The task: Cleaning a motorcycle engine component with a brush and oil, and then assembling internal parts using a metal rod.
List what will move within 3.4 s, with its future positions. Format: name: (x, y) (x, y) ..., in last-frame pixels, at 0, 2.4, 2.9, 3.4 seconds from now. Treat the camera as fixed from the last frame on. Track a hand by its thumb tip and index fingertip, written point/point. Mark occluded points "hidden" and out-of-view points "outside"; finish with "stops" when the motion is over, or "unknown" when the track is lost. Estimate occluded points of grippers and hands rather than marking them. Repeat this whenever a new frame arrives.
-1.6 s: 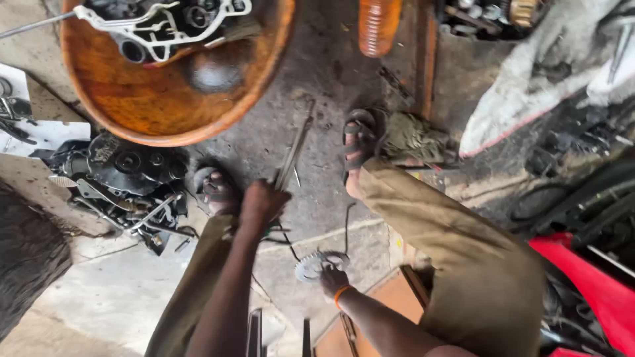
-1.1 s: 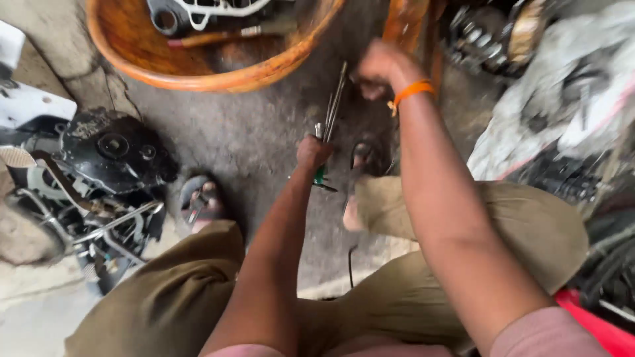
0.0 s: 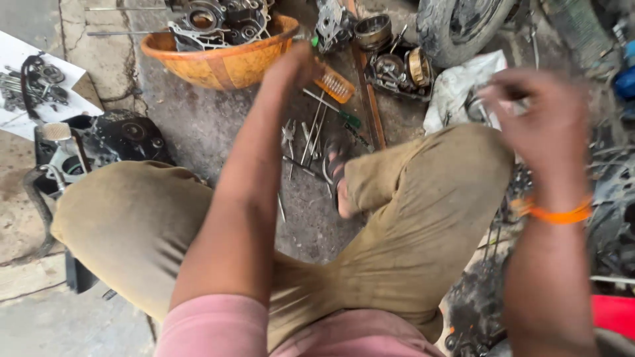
blue-capped bottle of orange liquid: (328, 78) (356, 55) stops
bunch of metal hand tools: (310, 139) (310, 139) (335, 136) (354, 134)
right hand: (484, 91)/(495, 83) (315, 112)/(326, 101) (332, 138)/(329, 129) (298, 155)/(295, 148)

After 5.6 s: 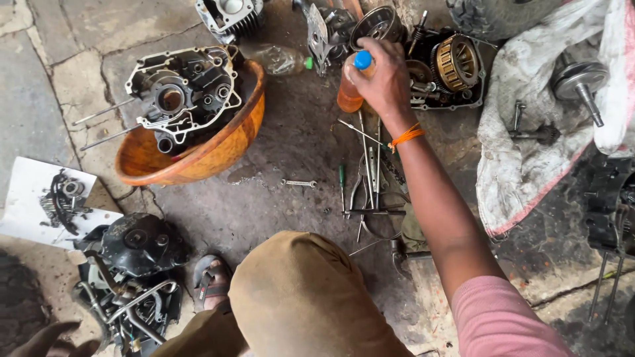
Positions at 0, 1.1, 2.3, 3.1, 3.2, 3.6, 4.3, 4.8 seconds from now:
orange plastic basin: (193, 134) (196, 136) (222, 183) (242, 185) stops
engine crankcase half with long studs: (186, 96) (190, 88) (245, 153) (256, 170) (241, 176) (251, 168) (154, 188) (162, 176)
orange-handled cleaning brush: (195, 141) (195, 141) (195, 141) (195, 141) (195, 141) (195, 141) (195, 141) (246, 205)
right hand: (351, 67)/(362, 43) (404, 194)/(419, 176) (220, 155)/(244, 126) (216, 192)/(233, 144) (219, 220)/(213, 159) (233, 190)/(218, 149) (218, 181)/(200, 158) (227, 227)/(221, 220)

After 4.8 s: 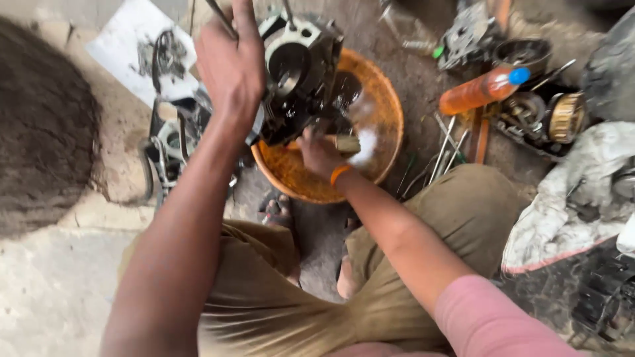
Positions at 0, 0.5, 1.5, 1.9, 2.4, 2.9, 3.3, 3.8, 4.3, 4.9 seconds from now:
engine crankcase half with long studs: (293, 79) (306, 98) (310, 107) (298, 109) (297, 105) (298, 105) (305, 106) (309, 96) (306, 100) (308, 101)
orange-handled cleaning brush: (327, 144) (339, 149) (335, 144) (344, 134) (334, 140) (338, 137) (343, 138) (331, 137) (347, 130) (332, 138)
left hand: outside/(239, 21) (253, 36)/(262, 64) (294, 91)/(262, 73) (273, 91)/(245, 91) (273, 90)/(248, 94) (275, 86)/(250, 85) (280, 86)/(257, 82) (286, 81)/(260, 74) stops
right hand: (308, 154)/(303, 145) (337, 153)/(340, 145) (347, 144)/(343, 143) (356, 135)/(351, 133) (350, 137)/(345, 136) (349, 138)/(345, 139) (345, 138)/(341, 137) (346, 137)/(343, 136) (343, 130)/(338, 129) (341, 130)/(337, 132)

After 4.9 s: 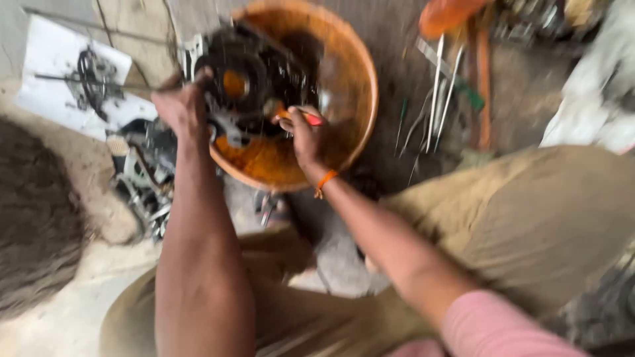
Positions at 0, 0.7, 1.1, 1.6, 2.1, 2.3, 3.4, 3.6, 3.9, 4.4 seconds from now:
engine crankcase half with long studs: (246, 83) (243, 91) (231, 68) (220, 75) (218, 68) (233, 74) (232, 72) (225, 74) (226, 67) (226, 66)
orange-handled cleaning brush: (291, 115) (299, 119) (273, 123) (270, 116) (274, 96) (283, 49) (289, 83) (285, 87) (283, 64) (281, 97)
left hand: (205, 72)/(181, 74) (207, 67)/(176, 70) (210, 43)/(168, 28) (197, 50)/(153, 39) (197, 49)/(156, 40) (204, 59)/(168, 53) (213, 41)/(177, 20) (203, 43)/(168, 26) (206, 42)/(170, 23) (208, 44)/(174, 25)
right hand: (300, 101)/(298, 103) (296, 98)/(298, 102) (270, 123)/(271, 121) (267, 116)/(267, 114) (275, 88)/(280, 84) (281, 58)/(283, 52) (281, 74)/(284, 72) (282, 83)/(284, 79) (276, 79)/(275, 76) (279, 99)/(276, 92)

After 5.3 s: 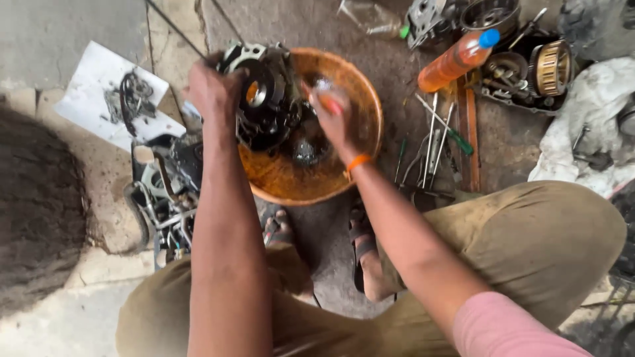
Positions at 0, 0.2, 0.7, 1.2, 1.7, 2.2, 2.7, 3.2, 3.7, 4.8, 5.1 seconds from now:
engine crankcase half with long studs: (259, 95) (257, 98) (257, 95) (256, 99) (262, 94) (260, 94) (263, 101) (262, 97) (260, 99) (268, 100) (286, 99)
orange-handled cleaning brush: (317, 96) (313, 115) (316, 100) (302, 141) (277, 151) (277, 141) (292, 155) (296, 94) (287, 110) (312, 146) (316, 57)
left hand: (247, 78)/(222, 62) (245, 81)/(218, 67) (241, 73)/(212, 64) (241, 75)/(212, 67) (248, 76)/(223, 60) (230, 62)/(216, 64) (228, 59)/(217, 58) (226, 60)/(215, 54) (225, 54)/(219, 47) (246, 58)/(238, 52) (257, 79)/(271, 61)
right hand: (313, 103)/(317, 99) (315, 124)/(317, 119) (315, 100)/(317, 97) (307, 133)/(310, 133) (277, 152)/(277, 151) (280, 141)/(283, 140) (290, 151)/(292, 151) (303, 107)/(302, 105) (290, 117)/(292, 114) (318, 147)/(315, 145) (348, 139)/(331, 120)

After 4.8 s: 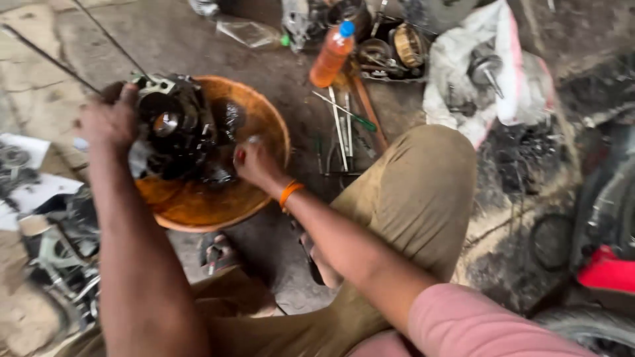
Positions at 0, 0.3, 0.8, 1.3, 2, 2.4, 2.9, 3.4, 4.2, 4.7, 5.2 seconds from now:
engine crankcase half with long studs: (171, 125) (186, 118) (190, 117) (199, 122) (242, 104) (232, 101) (243, 104) (240, 98) (222, 113) stops
orange-handled cleaning brush: (233, 161) (209, 74) stops
metal T-handle socket wrench: hidden hidden hidden (354, 128) (348, 146) (347, 141) (412, 141) outside (281, 98) (282, 104) (274, 121)
left hand: (131, 88)/(121, 84) (147, 105)/(158, 84) (161, 108)/(163, 92) (165, 104)/(151, 115) (198, 82)/(198, 77) (180, 84)/(189, 105) (197, 81)/(203, 107) (205, 68)/(202, 94) (180, 77)/(189, 94) stops
right hand: (236, 158)/(234, 156) (258, 139)/(237, 126) (452, 99)/(444, 91) (361, 153)/(365, 148) (357, 147)/(361, 138) (345, 158)/(355, 152) (410, 142)/(406, 142) (392, 115)/(385, 119) (316, 148)/(312, 152) (312, 150)/(309, 163) (317, 161)/(313, 169)

